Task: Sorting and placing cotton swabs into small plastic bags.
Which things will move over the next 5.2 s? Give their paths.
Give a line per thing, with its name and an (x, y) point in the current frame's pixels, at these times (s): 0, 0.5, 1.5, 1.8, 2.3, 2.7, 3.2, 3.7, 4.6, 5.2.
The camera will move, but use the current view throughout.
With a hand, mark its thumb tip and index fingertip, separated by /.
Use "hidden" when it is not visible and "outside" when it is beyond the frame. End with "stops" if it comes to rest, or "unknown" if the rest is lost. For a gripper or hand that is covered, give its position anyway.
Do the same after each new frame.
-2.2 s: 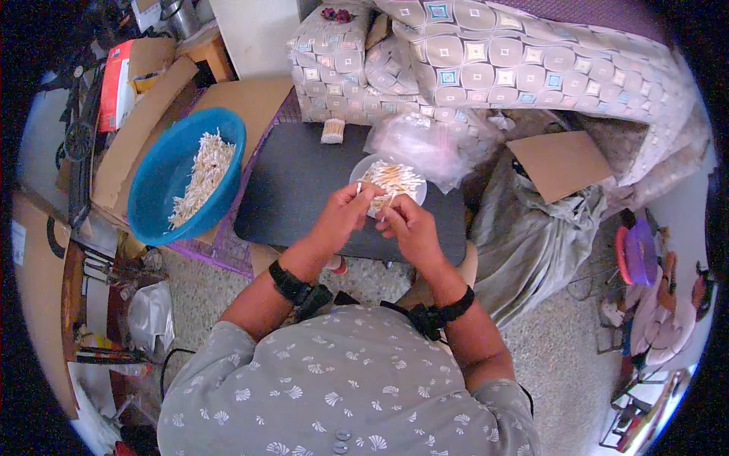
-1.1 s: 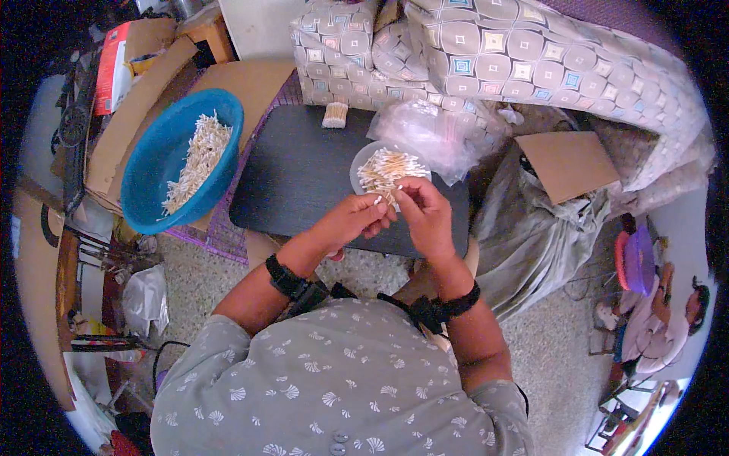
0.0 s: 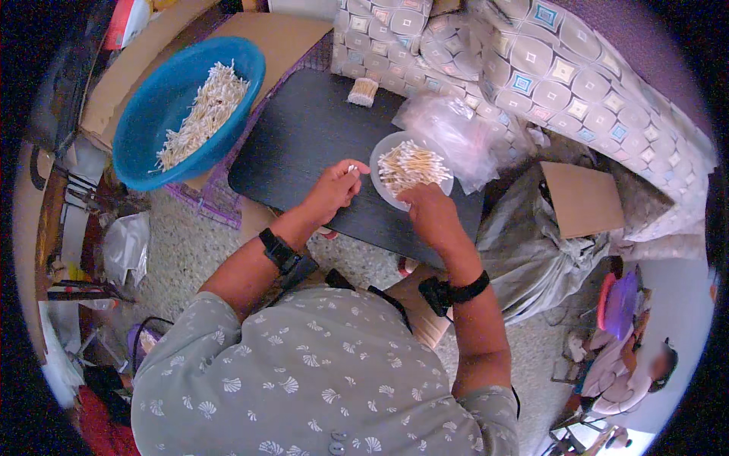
small bunch of cotton swabs: (352, 170) (367, 171) (378, 186) (391, 205) (387, 179) (391, 187) (381, 165) (345, 146) (356, 168) (344, 159)
single cotton swab: hidden (431, 192) (418, 200) (423, 200) (408, 202) (404, 199) (386, 187) hidden hidden hidden
left hand: (359, 174)/(368, 173) (383, 177)/(389, 177) (400, 196)/(401, 194) (409, 212)/(408, 228) (404, 190)/(407, 195) (410, 201)/(414, 203) (388, 173)/(391, 190) (353, 152)/(361, 155) (359, 170)/(363, 168) (352, 161)/(354, 159)
right hand: (417, 206)/(405, 199) (425, 195)/(423, 192) (422, 206)/(420, 200) (422, 204)/(419, 200) (408, 210)/(407, 211) (399, 215)/(402, 214) (399, 214)/(405, 203) (406, 203)/(407, 192) (399, 191)/(400, 185) (426, 187)/(427, 183)

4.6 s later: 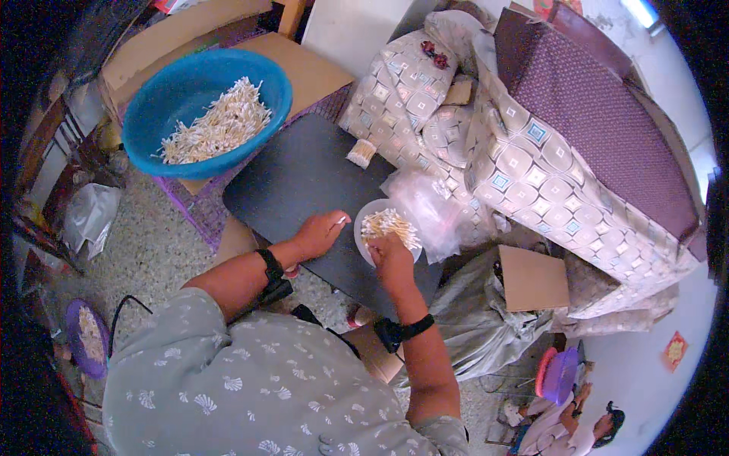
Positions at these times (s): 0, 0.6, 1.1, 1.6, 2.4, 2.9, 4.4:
small bunch of cotton swabs: (341, 221) (333, 210) (371, 236) (371, 237) (364, 246) (371, 256) (359, 209)
single cotton swab: hidden (403, 252) (407, 260) (396, 256) (395, 261) (389, 259) hidden
left hand: (343, 223)/(346, 223) (340, 214)/(341, 213) (379, 240)/(378, 254) (385, 250)/(379, 253) (379, 262)/(373, 261) (376, 267)/(376, 272) (363, 213)/(369, 227)
right hand: (374, 250)/(376, 245) (401, 253)/(402, 249) (402, 262)/(404, 260) (400, 259)/(400, 257) (395, 266)/(396, 263) (387, 269)/(390, 264) (391, 275)/(393, 272)

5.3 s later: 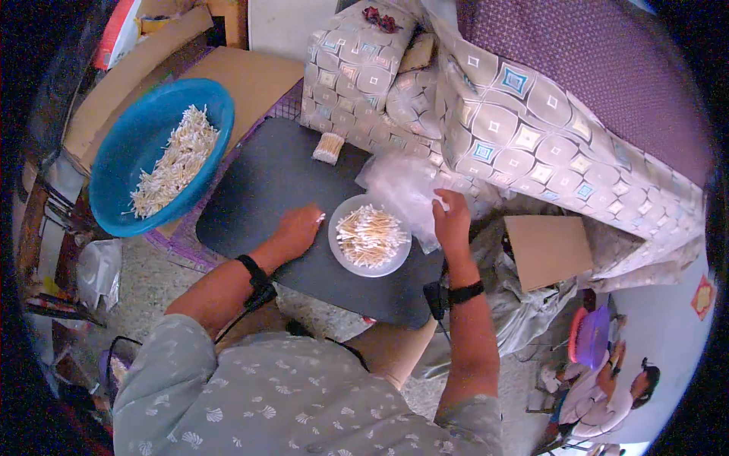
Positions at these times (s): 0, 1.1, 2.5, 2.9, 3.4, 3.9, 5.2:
small bunch of cotton swabs: (321, 217) (314, 202) (339, 264) (322, 252) (292, 250) (302, 267) (309, 249)
small clear plastic bag: (437, 203) (403, 222) (374, 288) (348, 280) (320, 269) (327, 285) (326, 260)
left hand: (318, 219)/(315, 220) (320, 207)/(318, 203) (352, 284)/(349, 278) (333, 270)/(323, 269) (303, 265)/(298, 268) (309, 284)/(304, 282) (324, 267)/(313, 263)
right hand: (436, 203)/(439, 192) (419, 201)/(419, 199) (399, 278)/(405, 270) (392, 268)/(399, 259) (384, 267)/(386, 260) (372, 277)/(360, 271) (326, 271)/(325, 266)

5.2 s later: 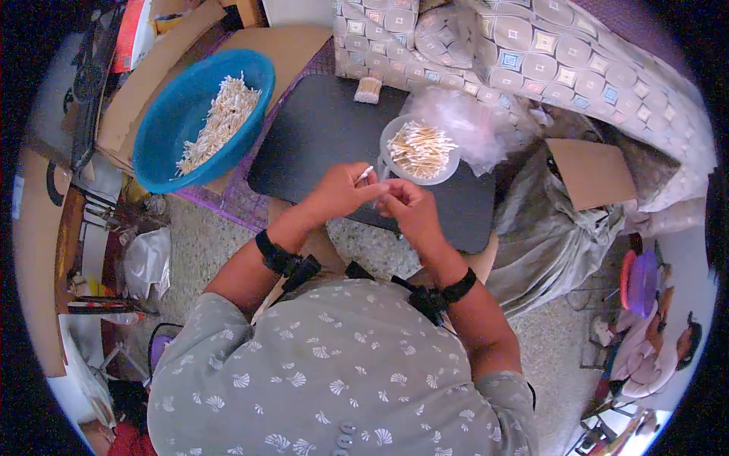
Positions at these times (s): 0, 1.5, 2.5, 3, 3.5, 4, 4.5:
small bunch of cotton swabs: (364, 174) (371, 180) (378, 180) (380, 185) (379, 187) (392, 190) hidden
small clear plastic bag: (382, 185) (389, 189) (384, 202) (385, 211) (387, 212) (379, 201) (388, 194)
left hand: (381, 189)/(370, 189) (378, 192)/(372, 189) (378, 195)/(377, 185) (380, 201)/(385, 188) (377, 205)/(380, 195) (377, 196)/(371, 189) (382, 190)/(382, 184)
right hand: (383, 196)/(381, 191) (402, 185)/(405, 181) (397, 185)/(402, 172) (380, 194)/(385, 180) (390, 191)/(393, 184) (411, 191)/(414, 185) (399, 196)/(401, 189)

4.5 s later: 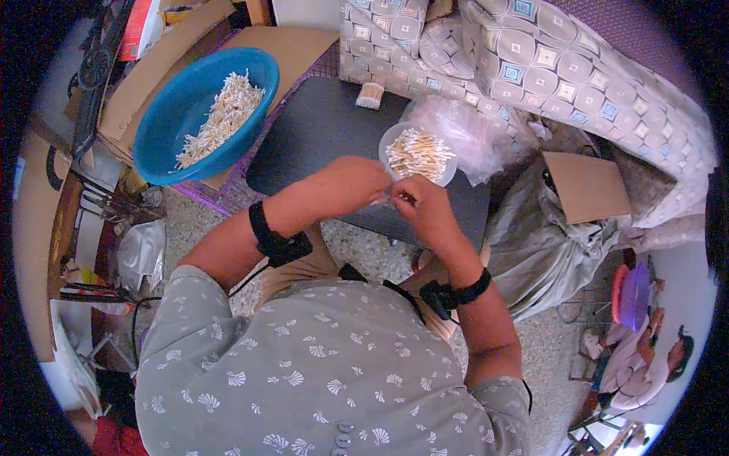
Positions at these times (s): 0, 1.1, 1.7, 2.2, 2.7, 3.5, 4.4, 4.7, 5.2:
small clear plastic bag: (384, 199) (345, 161) (335, 153) stops
single cotton swab: hidden hidden hidden hidden hidden (436, 142) (406, 199) (393, 196) (391, 197)
left hand: (378, 196)/(378, 189) (349, 152)/(349, 150) (370, 178)/(371, 170) (377, 180)/(376, 177) (375, 181)/(374, 178) (378, 180)/(377, 179) (384, 191)/(389, 191) stops
right hand: (395, 202)/(398, 196) (452, 204)/(453, 200) (449, 206)/(451, 201) (450, 168)/(452, 160) (423, 147)/(424, 146) (432, 143)/(433, 139) (408, 199)/(408, 199) (393, 203)/(395, 201) (390, 205)/(394, 203)

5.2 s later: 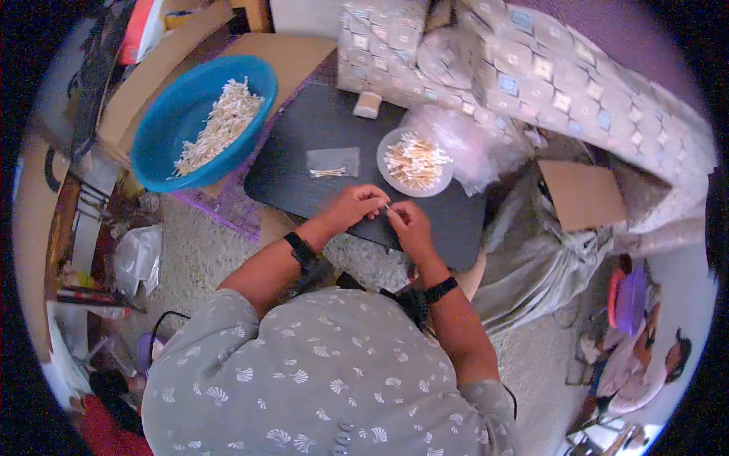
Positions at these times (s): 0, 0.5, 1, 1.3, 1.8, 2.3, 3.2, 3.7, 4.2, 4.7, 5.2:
single cotton swab: (387, 206) (401, 208) (396, 208) (392, 206) (385, 206) (378, 200) (374, 191) (377, 190) (376, 192) (376, 190) (400, 170)
left hand: (383, 201)/(386, 203) (393, 215)/(391, 210) (391, 204)/(397, 202) (388, 203)/(394, 204) (386, 199)/(389, 203) (378, 190)/(382, 197) (382, 193)/(384, 194) (384, 196)/(385, 197) (384, 194)/(386, 197) (383, 193)/(385, 196) (406, 165)/(408, 176)
right hand: (387, 214)/(390, 212) (404, 208)/(404, 206) (398, 212)/(397, 213) (389, 218)/(391, 216) (384, 219)/(388, 215) (386, 216)/(390, 213) (425, 143)/(422, 136) (423, 145)/(425, 144) (425, 145)/(426, 141) (437, 140)/(438, 139) (437, 156)/(438, 155)

